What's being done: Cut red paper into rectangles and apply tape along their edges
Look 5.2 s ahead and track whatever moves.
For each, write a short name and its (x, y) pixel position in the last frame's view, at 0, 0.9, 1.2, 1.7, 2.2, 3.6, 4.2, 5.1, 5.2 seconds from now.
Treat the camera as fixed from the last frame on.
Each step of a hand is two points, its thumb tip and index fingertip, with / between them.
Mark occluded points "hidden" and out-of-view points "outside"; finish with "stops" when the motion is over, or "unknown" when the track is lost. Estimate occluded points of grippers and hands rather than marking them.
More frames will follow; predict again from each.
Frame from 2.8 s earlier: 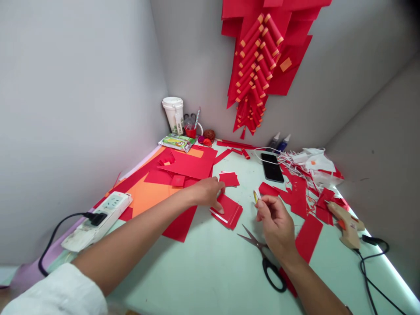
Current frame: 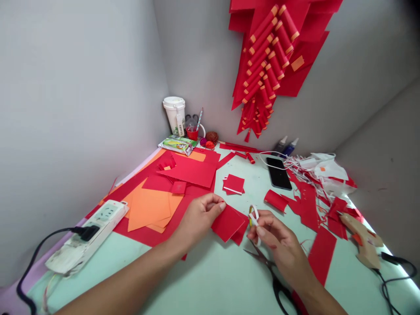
red paper rectangle: (228, 223) (221, 216) (223, 220) (233, 220) (224, 206) (234, 225) stops
thin roll of white double-sided tape: (254, 224) (266, 235) (273, 242) (265, 240) (257, 238) (260, 249) stops
left hand: (229, 205)/(225, 209) (219, 195)/(221, 198) (224, 199)/(224, 202) (233, 215)/(239, 215) (220, 199)/(222, 198) (242, 224)/(246, 224) (243, 223)/(246, 226) (241, 223)/(244, 228) (241, 224)/(244, 229)
right hand: (259, 227)/(256, 236) (272, 221)/(271, 224) (276, 225)/(275, 226) (251, 243)/(248, 246) (252, 240)/(250, 243) (252, 234)/(248, 239) stops

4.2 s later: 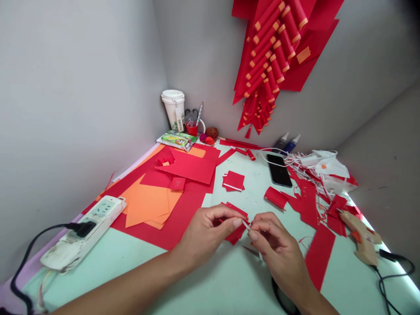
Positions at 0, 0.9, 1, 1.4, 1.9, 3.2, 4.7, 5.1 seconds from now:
red paper rectangle: (235, 223) (234, 223) (234, 223) (232, 228) (231, 224) (229, 228) (235, 232) (238, 235)
thin roll of white double-sided tape: (260, 247) (259, 249) (259, 249) (253, 253) (246, 245) (249, 238) hidden hidden
left hand: (244, 220)/(246, 223) (242, 221)/(244, 225) (242, 221)/(244, 226) (238, 218)/(240, 223) (231, 214)/(234, 220) (230, 208)/(230, 216) (234, 209)/(233, 218) (240, 217)/(237, 221)
right hand: (252, 231)/(249, 238) (250, 232)/(248, 238) (250, 232)/(248, 237) (248, 233)/(247, 230) (246, 239)/(253, 233) (252, 232)/(249, 223) (257, 235)/(252, 235) (256, 235)/(251, 240)

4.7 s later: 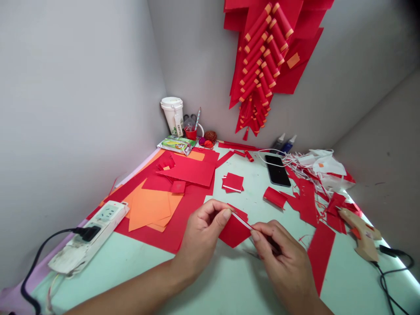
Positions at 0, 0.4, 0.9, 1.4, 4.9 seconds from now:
red paper rectangle: (234, 231) (237, 234) (239, 245) (233, 247) (209, 218)
thin roll of white double-sided tape: hidden hidden hidden (256, 251) (222, 186)
left hand: (232, 209)/(231, 217) (238, 216)/(236, 220) (247, 231)/(243, 237) (243, 227)/(238, 230) (211, 193)/(206, 198)
right hand: (256, 233)/(251, 234) (255, 234)/(251, 238) (249, 236)/(250, 246) (254, 235)/(251, 245) unknown

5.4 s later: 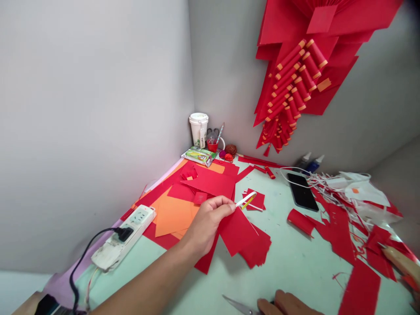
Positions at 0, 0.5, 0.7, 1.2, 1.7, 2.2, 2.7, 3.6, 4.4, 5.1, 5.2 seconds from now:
red paper rectangle: (237, 232) (235, 233) (236, 237) (241, 240) (245, 246) (245, 247) (246, 248) (247, 249) (248, 249) (250, 254) (249, 253)
thin roll of white double-sided tape: (247, 199) (249, 202) (252, 206) (255, 208) (260, 217) (261, 218) (262, 218) (263, 218) (265, 219) (268, 223) (268, 222)
black-handled scissors: hidden (279, 269) (269, 257) (265, 259) (268, 261) (267, 261) (267, 261) (268, 262) (268, 263) (271, 266) (270, 265)
left hand: (237, 205)/(233, 211) (239, 207)/(233, 212) (242, 210)/(237, 215) (244, 212)/(239, 220) (249, 220)/(246, 227) (249, 221)/(245, 228) (250, 223)/(245, 228) (252, 222)/(245, 228) (253, 221)/(246, 228) (257, 226)/(250, 233) (258, 226)/(250, 232)

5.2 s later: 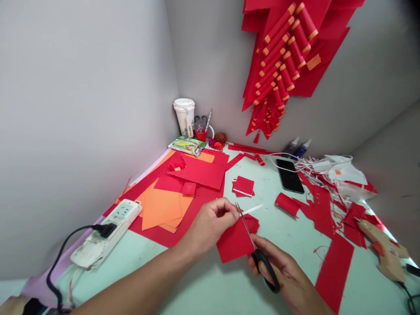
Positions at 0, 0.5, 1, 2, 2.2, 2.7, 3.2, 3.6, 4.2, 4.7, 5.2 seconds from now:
red paper rectangle: (234, 241) (226, 227) (227, 228) (255, 220) (251, 230) (251, 257) (253, 265) (248, 263) (253, 270) (243, 266) (243, 263)
thin roll of white double-sided tape: (253, 209) (242, 197) (244, 199) (261, 217) (264, 220) (259, 223) (258, 226) (256, 225) (259, 226) (256, 231) (259, 240)
black-handled scissors: (255, 249) (261, 248) (246, 283) (249, 282) stops
left hand: (243, 214)/(236, 220) (230, 200)/(225, 205) (231, 200)/(225, 206) (250, 221)/(238, 212) (258, 234)/(255, 230) (258, 234)/(256, 232) (261, 240)/(254, 241) (254, 236)/(252, 236) (260, 245)/(254, 244) (256, 239)/(248, 238) (254, 243)/(250, 238)
right hand: (258, 261)/(243, 240) (268, 267)/(250, 246) (270, 290)/(257, 284) (270, 236)/(269, 217) (266, 241)/(264, 224) (263, 248)/(258, 231) (262, 252)/(254, 236) (263, 250)/(256, 230) (262, 254)/(255, 235) (264, 256)/(253, 241) (269, 250)/(261, 254)

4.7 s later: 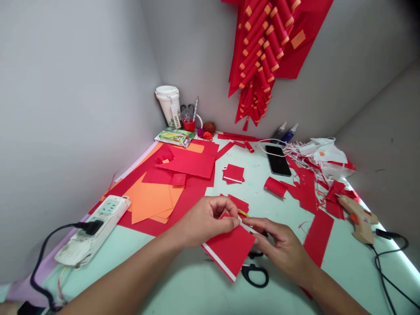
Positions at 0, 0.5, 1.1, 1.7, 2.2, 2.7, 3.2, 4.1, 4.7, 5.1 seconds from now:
red paper rectangle: (230, 248) (230, 245) (232, 218) (234, 221) (234, 221) (233, 218) (235, 221) (240, 226) stops
thin roll of white double-sided tape: (243, 214) (245, 222) (250, 226) (250, 225) (250, 225) (248, 230) (252, 230) hidden hidden (270, 236)
left hand: (241, 221)/(234, 222) (239, 225)/(236, 221) (237, 209)/(244, 207) (244, 218)/(252, 215) (244, 220)/(253, 218) (243, 216)/(252, 214) (240, 213)/(247, 210) (242, 216)/(250, 214) (241, 213)/(249, 214) (238, 218)/(238, 219)
right hand: (251, 236)/(241, 224) (255, 231)/(248, 235) (256, 228)/(249, 225) (255, 228)/(249, 226) (255, 227)/(248, 226) (261, 224)/(248, 225) (255, 229)/(255, 233) (256, 226)/(258, 232) (257, 226)/(254, 228) (257, 229)/(254, 233)

